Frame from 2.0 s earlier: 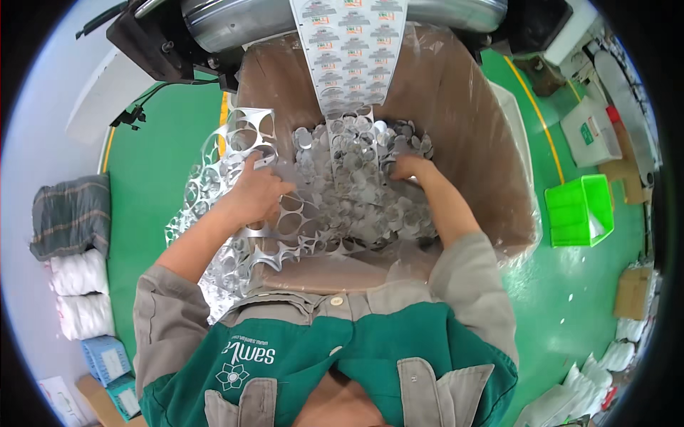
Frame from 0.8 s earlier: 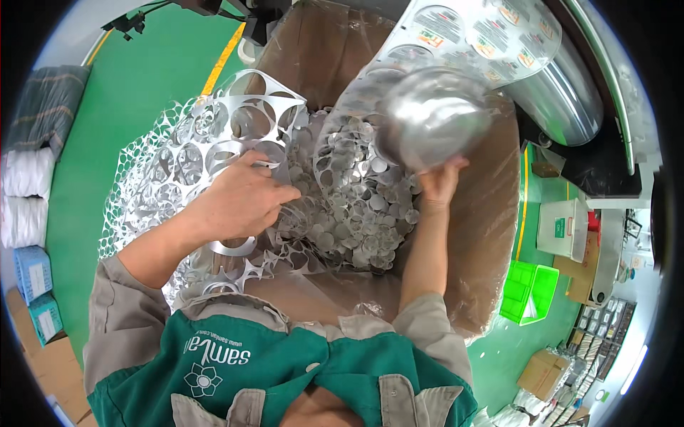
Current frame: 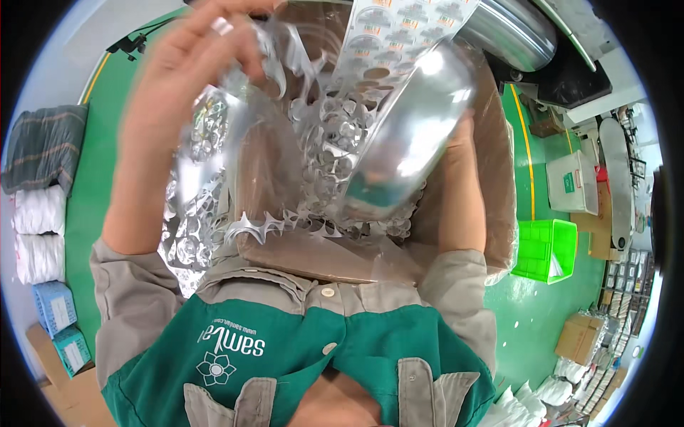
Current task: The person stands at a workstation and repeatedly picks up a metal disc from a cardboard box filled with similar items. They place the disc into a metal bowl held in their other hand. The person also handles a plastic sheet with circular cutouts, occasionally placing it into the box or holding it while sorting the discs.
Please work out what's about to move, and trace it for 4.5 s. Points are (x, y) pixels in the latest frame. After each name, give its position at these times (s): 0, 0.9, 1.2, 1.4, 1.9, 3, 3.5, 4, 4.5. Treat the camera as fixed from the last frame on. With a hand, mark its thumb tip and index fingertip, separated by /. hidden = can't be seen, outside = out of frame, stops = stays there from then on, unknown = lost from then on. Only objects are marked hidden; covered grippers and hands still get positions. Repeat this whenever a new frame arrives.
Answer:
stainless steel bowl: (411, 130) (386, 180) (369, 105) (384, 120) (362, 135) (361, 154) (395, 169) (388, 145) (354, 87)
long foil strip with circular cutouts: (262, 69) (287, 137) (282, 142) (283, 135) (268, 128) (253, 69) (279, 126) (290, 141) (273, 144)
left hand: (238, 31)/(266, 11) (278, 156)/(286, 132) (274, 162)/(272, 151) (279, 161)/(279, 152) (271, 159)/(273, 150) unknown
right hand: (442, 108)/(415, 85) (374, 175)/(383, 162) (437, 104)/(419, 82) (415, 129)/(407, 131) (396, 129)/(390, 118) (349, 125)/(350, 119) (382, 161)/(390, 150) (405, 138)/(404, 137) (425, 99)/(402, 77)

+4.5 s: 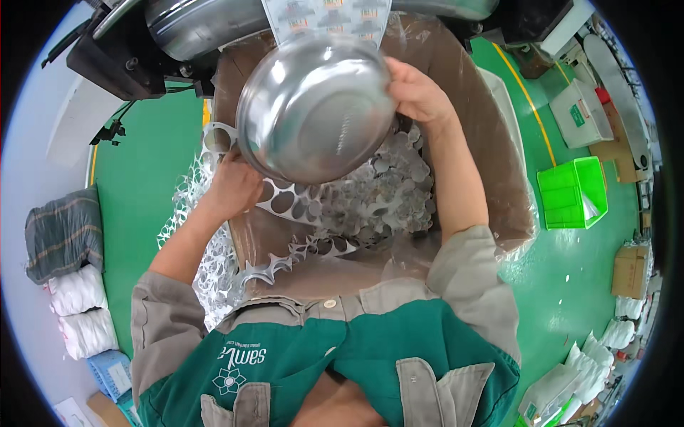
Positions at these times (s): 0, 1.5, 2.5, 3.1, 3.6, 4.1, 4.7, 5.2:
stainless steel bowl: (315, 109) (387, 189) (391, 177) (412, 214) (334, 140) (407, 186) (399, 189) (363, 97)
long foil strip with circular cutouts: (267, 184) (227, 165) (270, 163) (276, 159) (230, 130) (244, 188) (268, 174) (258, 182)
left hand: (256, 183)/(266, 174) (173, 188)/(165, 156) (269, 184)/(266, 175) (272, 180)/(271, 172) (162, 143)/(175, 133) (107, 208)/(102, 190) (274, 198)/(272, 178) (268, 203)/(272, 185)
right hand: (389, 96)/(361, 79) (382, 189)/(384, 176) (381, 177)/(377, 160) (403, 201)/(408, 193) (385, 104)/(359, 103) (396, 181)/(399, 163) (383, 192)/(386, 175) (415, 106)/(403, 103)

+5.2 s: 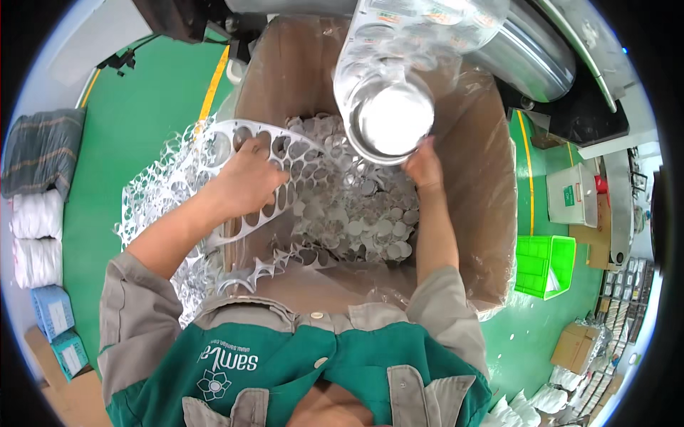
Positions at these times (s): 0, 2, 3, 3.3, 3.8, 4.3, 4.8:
stainless steel bowl: (390, 117) (367, 134) (368, 225) (371, 225) (401, 215) (368, 149) (392, 201)
long foil strip with circular cutouts: (262, 171) (257, 147) (262, 141) (263, 138) (281, 139) (276, 137) (158, 108)
left hand: (267, 197)/(275, 180) (261, 182)/(267, 161) (272, 180)/(278, 162) (273, 175)/(271, 164) (281, 175)/(287, 170) (266, 140)/(284, 137) unknown
right hand: (436, 145)/(425, 138) (443, 138)/(420, 111) (360, 225)/(365, 210) (358, 224)/(364, 209) (415, 196)/(423, 204) (406, 135)/(393, 115) (383, 208)/(391, 195)

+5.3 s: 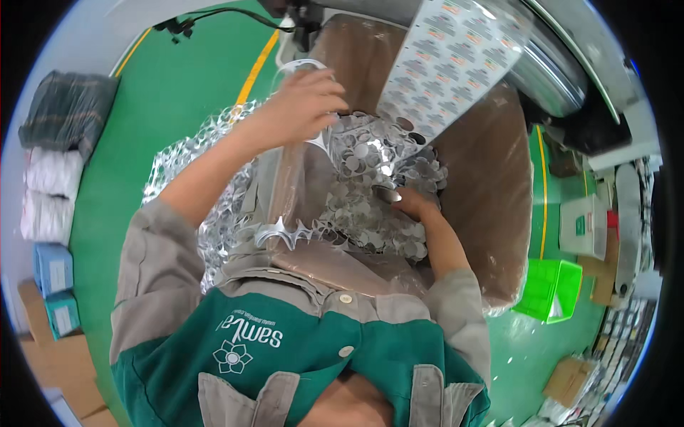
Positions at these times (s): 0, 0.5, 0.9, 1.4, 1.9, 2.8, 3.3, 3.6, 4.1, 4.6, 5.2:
stainless steel bowl: (402, 201) (393, 140) (387, 229) (423, 185) (436, 183) (416, 208) (416, 189) (418, 194) (408, 184) (403, 207) (394, 174)
long foil strip with circular cutouts: (310, 112) (304, 105) (292, 117) (313, 108) (281, 104) (267, 110) (276, 184) (319, 179) (315, 156) (328, 155) (325, 153)
left hand: (330, 119)/(342, 105) (319, 147)/(311, 137) (308, 146)/(309, 139) (327, 121)/(347, 119) (187, 55)/(210, 36) (197, 66)/(216, 41) (57, 113)/(60, 92) (303, 186)/(313, 176) (323, 149)/(316, 150) (325, 149)/(321, 146) (324, 151)/(315, 148)
right hand: (392, 207)/(396, 190) (450, 139)/(434, 119) (385, 216)/(393, 214) (417, 180)/(424, 168) (429, 176)/(439, 162) (404, 203)/(411, 191) (408, 189)/(413, 179) (409, 182)/(416, 171) (428, 176)/(423, 179) (394, 207)/(402, 196) (395, 168)/(398, 162)

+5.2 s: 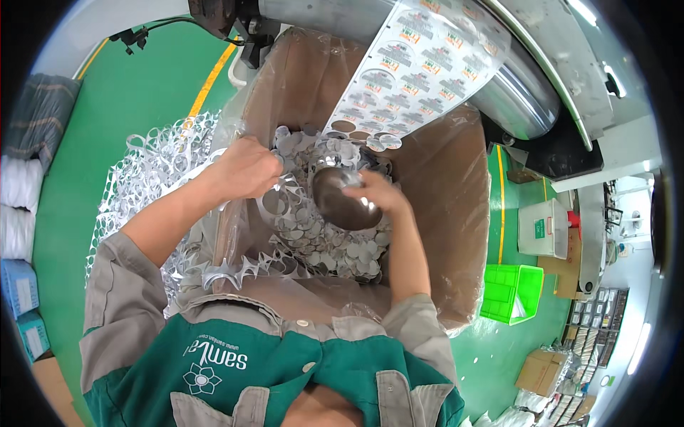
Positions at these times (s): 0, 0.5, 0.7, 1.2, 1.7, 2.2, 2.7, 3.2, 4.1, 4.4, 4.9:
stainless steel bowl: (346, 197) (359, 239) (367, 233) (364, 233) (359, 168) (377, 210) (366, 222) (370, 152) (377, 215) (349, 202) (364, 246)
long foil strip with circular cutouts: (273, 181) (278, 187) (277, 188) (276, 184) (246, 152) (193, 120) (264, 170) (267, 160) (262, 153) (269, 141) (300, 153)
left hand: (271, 181)/(262, 177) (275, 183)/(268, 181) (279, 183)/(269, 180) (278, 183)/(270, 181) (264, 157)/(287, 136) unknown
right hand: (347, 193)/(350, 184) (356, 221)/(369, 217) (360, 224)/(366, 212) (364, 213)/(376, 210) (440, 171)/(413, 138) (362, 221)/(371, 211) (354, 210)/(365, 197) (398, 163)/(390, 163) (350, 217)/(360, 208) (367, 199)/(364, 186) (365, 233)/(373, 226)

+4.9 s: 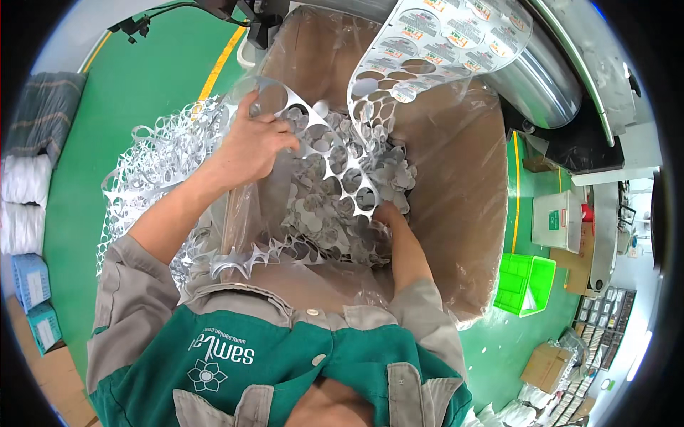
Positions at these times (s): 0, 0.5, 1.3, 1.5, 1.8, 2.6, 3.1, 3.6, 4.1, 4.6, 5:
stainless steel bowl: (372, 226) (404, 107) (351, 165) (385, 196) (386, 202) (377, 219) (399, 180) (380, 216) (403, 105) (387, 185) (463, 125)
long foil strip with circular cutouts: (305, 133) (295, 140) (260, 61) (152, 102) (190, 159) (242, 141) (235, 104) (219, 159) (238, 150) (239, 151) (248, 157)
left hand: (268, 145)/(291, 145) (264, 148)/(282, 150) (184, 64)/(243, 31) unknown
right hand: (373, 213)/(380, 206) (432, 143)/(420, 134) (428, 149)/(400, 127) (372, 186)/(384, 174) (377, 200)/(387, 188) (368, 206)/(375, 197) (429, 150)/(404, 131) (376, 196)/(386, 187) (433, 144)/(421, 134) (382, 180)/(391, 163) (473, 146)/(455, 121)

